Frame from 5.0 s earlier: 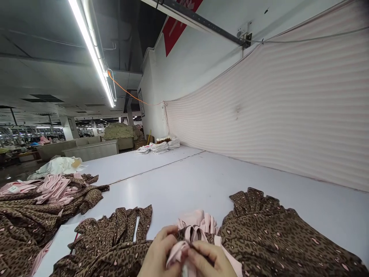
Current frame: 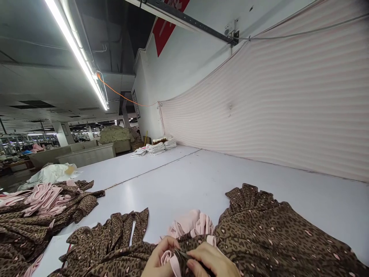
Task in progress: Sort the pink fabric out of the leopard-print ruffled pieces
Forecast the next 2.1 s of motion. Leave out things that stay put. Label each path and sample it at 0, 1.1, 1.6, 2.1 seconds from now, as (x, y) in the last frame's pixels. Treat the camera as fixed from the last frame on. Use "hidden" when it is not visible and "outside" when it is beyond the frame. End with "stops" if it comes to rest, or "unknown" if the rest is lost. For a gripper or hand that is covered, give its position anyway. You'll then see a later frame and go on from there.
pink fabric piece with leopard-print section: (171, 262) hidden hidden (192, 256)

